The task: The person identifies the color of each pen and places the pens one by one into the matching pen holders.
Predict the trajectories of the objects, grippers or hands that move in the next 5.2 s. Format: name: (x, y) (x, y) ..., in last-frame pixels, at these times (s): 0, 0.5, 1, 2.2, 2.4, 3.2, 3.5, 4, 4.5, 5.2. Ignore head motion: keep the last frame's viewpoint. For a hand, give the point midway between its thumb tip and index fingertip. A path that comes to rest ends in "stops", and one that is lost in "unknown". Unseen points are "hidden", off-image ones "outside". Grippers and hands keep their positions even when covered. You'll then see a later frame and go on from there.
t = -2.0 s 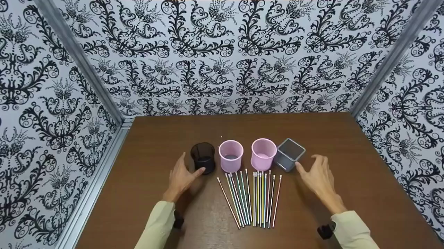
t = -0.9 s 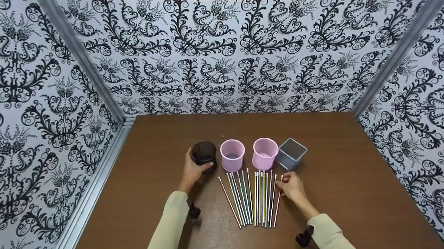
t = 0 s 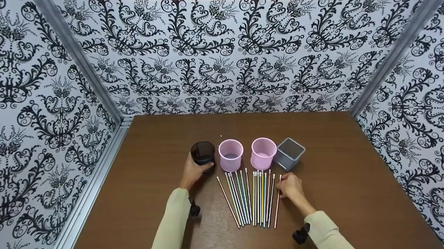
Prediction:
red striped pencil: (278, 201) (278, 202) (275, 195) (250, 176) (244, 176) (229, 154) (228, 149) (223, 141) (217, 135) (214, 146)
right hand: (282, 185) (281, 182) (277, 174) (252, 159) (247, 158) (232, 139) (231, 134) (230, 126) (224, 122) (220, 135)

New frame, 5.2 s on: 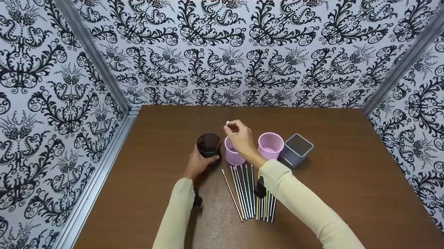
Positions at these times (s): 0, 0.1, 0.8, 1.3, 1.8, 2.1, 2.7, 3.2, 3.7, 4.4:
red striped pencil: (270, 204) (270, 204) (270, 204) (270, 204) (270, 204) (270, 204) (270, 204) (270, 204) (270, 204) (268, 190)
right hand: (227, 128) (227, 129) (227, 136) (230, 137) (235, 133) (239, 134) (245, 145) (259, 161) (274, 170) (279, 174)

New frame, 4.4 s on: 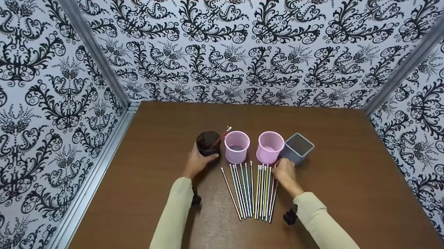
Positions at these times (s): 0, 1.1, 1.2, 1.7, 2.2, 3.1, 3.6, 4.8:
red striped pencil: (270, 193) (277, 190) (278, 190) (273, 180) (256, 164) (232, 136) (227, 126) (220, 141)
black striped pencil: (274, 196) (285, 199) (282, 204) stops
right hand: (278, 173) (283, 166) (284, 165) (277, 156) (259, 142) (238, 118) (240, 108) (230, 131)

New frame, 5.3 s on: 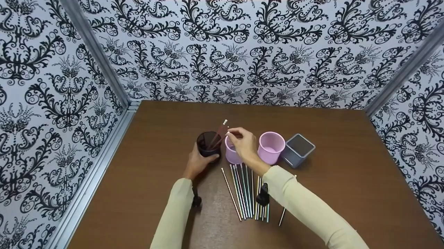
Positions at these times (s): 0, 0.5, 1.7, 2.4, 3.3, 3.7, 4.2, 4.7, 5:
yellow striped pencil: (237, 192) (237, 192) (237, 192) (237, 192) (237, 192) (238, 193) (237, 196) (240, 191) (252, 186)
left hand: (211, 149) (211, 149) (205, 155) (225, 171) (232, 173) (232, 170) (235, 173) (243, 173) (256, 171)
right hand: (229, 134) (233, 134) (267, 135) (298, 145) (307, 149) (306, 151) (304, 154) stops

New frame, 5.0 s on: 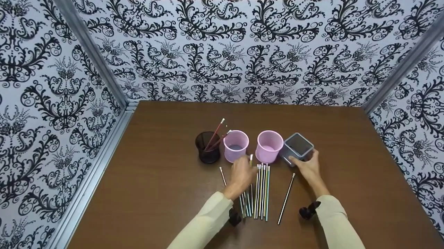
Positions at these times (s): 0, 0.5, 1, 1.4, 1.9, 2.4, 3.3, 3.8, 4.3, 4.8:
yellow striped pencil: (250, 185) (263, 164) (271, 146) (277, 135) (280, 135) (285, 142) (291, 148) (289, 147) stops
left hand: (254, 170) (268, 145) (272, 132) (273, 124) (274, 125) (280, 133) (288, 142) (283, 143) (269, 153) (259, 170)

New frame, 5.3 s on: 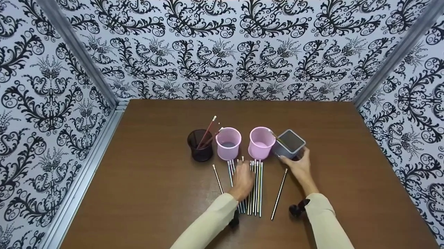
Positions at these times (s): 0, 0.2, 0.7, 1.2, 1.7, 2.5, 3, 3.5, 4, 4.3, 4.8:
yellow striped pencil: (249, 199) (249, 199) (248, 196) (249, 190) (254, 182) (269, 159) (272, 142) (273, 131) (276, 133) (276, 133) (280, 136)
left hand: (251, 172) (250, 172) (249, 167) (251, 166) (258, 158) (265, 137) (264, 124) (262, 119) (265, 125) (269, 125) (273, 131)

